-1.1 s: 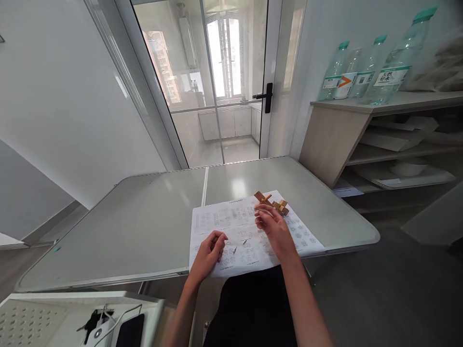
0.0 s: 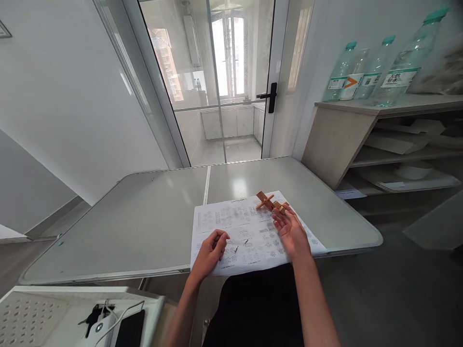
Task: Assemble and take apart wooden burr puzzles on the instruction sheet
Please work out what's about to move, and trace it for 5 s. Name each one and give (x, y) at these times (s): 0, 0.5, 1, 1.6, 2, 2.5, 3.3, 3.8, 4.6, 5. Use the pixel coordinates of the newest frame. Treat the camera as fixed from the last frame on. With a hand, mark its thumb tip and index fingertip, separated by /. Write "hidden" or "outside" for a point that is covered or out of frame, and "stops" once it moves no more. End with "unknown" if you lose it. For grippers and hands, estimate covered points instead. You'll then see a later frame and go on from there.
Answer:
light wooden burr puzzle: (280, 208) (262, 209) (220, 235) (219, 235) (218, 238) (217, 237) (219, 238) (223, 236) stops
left hand: (227, 235)/(227, 243) (227, 235)/(228, 242) (224, 244)/(228, 231) (224, 238)/(227, 237) (211, 237)/(225, 247) unknown
right hand: (284, 211)/(284, 206) (266, 210)/(268, 214) (228, 228)/(229, 236) (225, 232)/(224, 234) (224, 235)/(219, 231) (224, 233)/(218, 228) (226, 239)/(218, 228) (230, 240)/(225, 220) (235, 231)/(238, 222) (246, 227)/(246, 224)

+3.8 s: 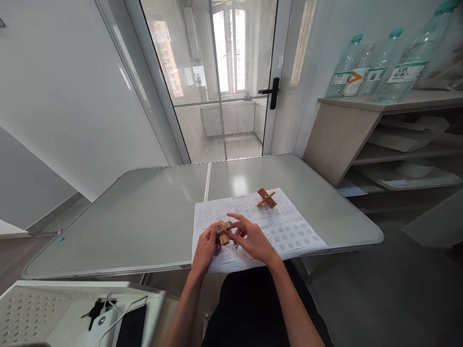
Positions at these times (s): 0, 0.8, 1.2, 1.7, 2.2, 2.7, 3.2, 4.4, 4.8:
light wooden burr puzzle: (224, 232) (218, 231) (222, 230) (224, 227) (229, 225) (229, 226) (229, 230) (233, 226) (227, 224)
left hand: (217, 224)/(225, 231) (212, 221)/(220, 229) (216, 223)/(221, 233) (219, 224)/(225, 230) (221, 224)/(230, 220) (226, 231)/(221, 216) (225, 238)/(221, 223) (222, 221)/(220, 227) (234, 225)/(225, 214)
right hand: (231, 236)/(226, 216) (236, 228)/(239, 218) (247, 224)/(247, 221) (233, 225)/(232, 225) (229, 231)/(231, 234) (229, 233)/(229, 236) (227, 239)/(230, 245) (243, 224)/(242, 223) (240, 224)/(236, 232)

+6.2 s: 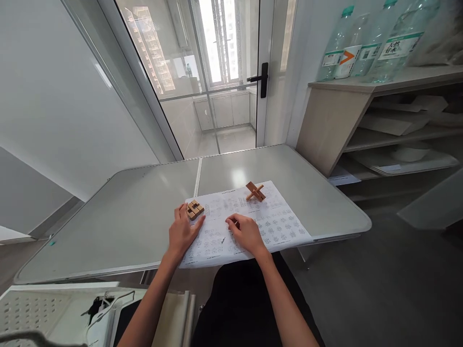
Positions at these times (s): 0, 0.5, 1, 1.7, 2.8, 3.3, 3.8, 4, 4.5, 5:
brown wooden cross puzzle: (255, 192) (255, 192) (253, 191) (251, 193) (239, 232) (237, 228) (240, 226) stops
left hand: (201, 215)/(189, 204) (201, 227)/(197, 218) (218, 229)/(220, 220) (220, 244)/(215, 220) (251, 259)/(250, 215) (243, 249)/(236, 214) (247, 245)/(239, 214) (246, 242)/(239, 213) (248, 242)/(242, 213) (248, 244)/(243, 215)
right hand: (229, 221)/(226, 225) (232, 220)/(229, 221) (256, 197)/(253, 189) (255, 197)/(252, 199) (254, 231)/(245, 228) (251, 227)/(247, 227) (252, 227)/(251, 229) (252, 227)/(249, 227) (251, 226)/(249, 228) (250, 228)/(252, 231)

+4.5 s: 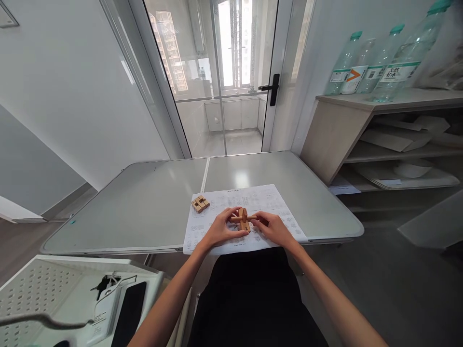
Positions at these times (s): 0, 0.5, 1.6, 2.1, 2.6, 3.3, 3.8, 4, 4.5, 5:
brown wooden cross puzzle: (243, 220) (243, 220) (244, 222) (245, 224) (248, 217) (252, 218) (254, 217) (254, 217) (257, 216) (257, 213)
left hand: (248, 234)/(244, 208) (248, 235)/(245, 210) (249, 238)/(245, 213) (250, 244)/(248, 207) (257, 237)/(252, 207) (263, 237)/(256, 206) (265, 239)/(259, 205) (264, 236)/(256, 203) (262, 208)/(250, 198) (263, 202)/(248, 196)
right hand: (252, 220)/(250, 222) (251, 222)/(253, 226) (249, 224)/(250, 226) (250, 224)/(250, 228) (257, 215)/(253, 215) (259, 214)/(257, 216) (260, 211)/(260, 218) (260, 211)/(259, 215) (263, 208)/(261, 212) (266, 206)/(264, 206)

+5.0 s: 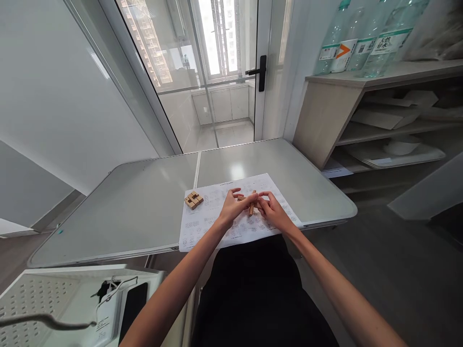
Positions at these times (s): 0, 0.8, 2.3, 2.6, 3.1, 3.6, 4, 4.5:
brown wooden cross puzzle: (251, 205) (253, 201) (252, 203) (253, 206) (252, 208) (250, 209) (253, 202) (240, 194)
slotted brown wooden puzzle piece: hidden hidden hidden (250, 208) (248, 210) (240, 210) (226, 208) (220, 204)
left hand: (256, 194)/(241, 189) (258, 190)/(243, 188) (243, 218)/(244, 187) (258, 223)/(263, 192) (256, 223)/(261, 196) (248, 224)/(252, 197) (235, 220)/(237, 195) (231, 207)/(222, 191)
right hand: (259, 197)/(257, 198) (261, 197)/(261, 195) (258, 198)/(257, 198) (257, 200)/(255, 198) (256, 201)/(254, 201) (253, 202)/(251, 203) (263, 196)/(260, 199) (246, 193)/(246, 195)

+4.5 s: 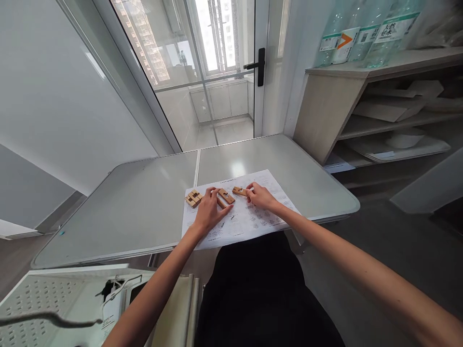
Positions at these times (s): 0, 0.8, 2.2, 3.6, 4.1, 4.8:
brown wooden cross puzzle: (240, 192) (224, 195) hidden (216, 193) stops
flat brown wooden puzzle piece: (226, 197) hidden hidden (209, 194) stops
slotted brown wooden puzzle piece: (220, 201) hidden hidden (202, 199) stops
left hand: (232, 205)/(222, 189) (229, 202)/(222, 189) (226, 198)/(228, 186) (199, 238)/(204, 215) (199, 237)/(204, 215) (195, 233)/(192, 210)
right hand: (247, 190)/(246, 192) (234, 200)/(233, 199) unknown

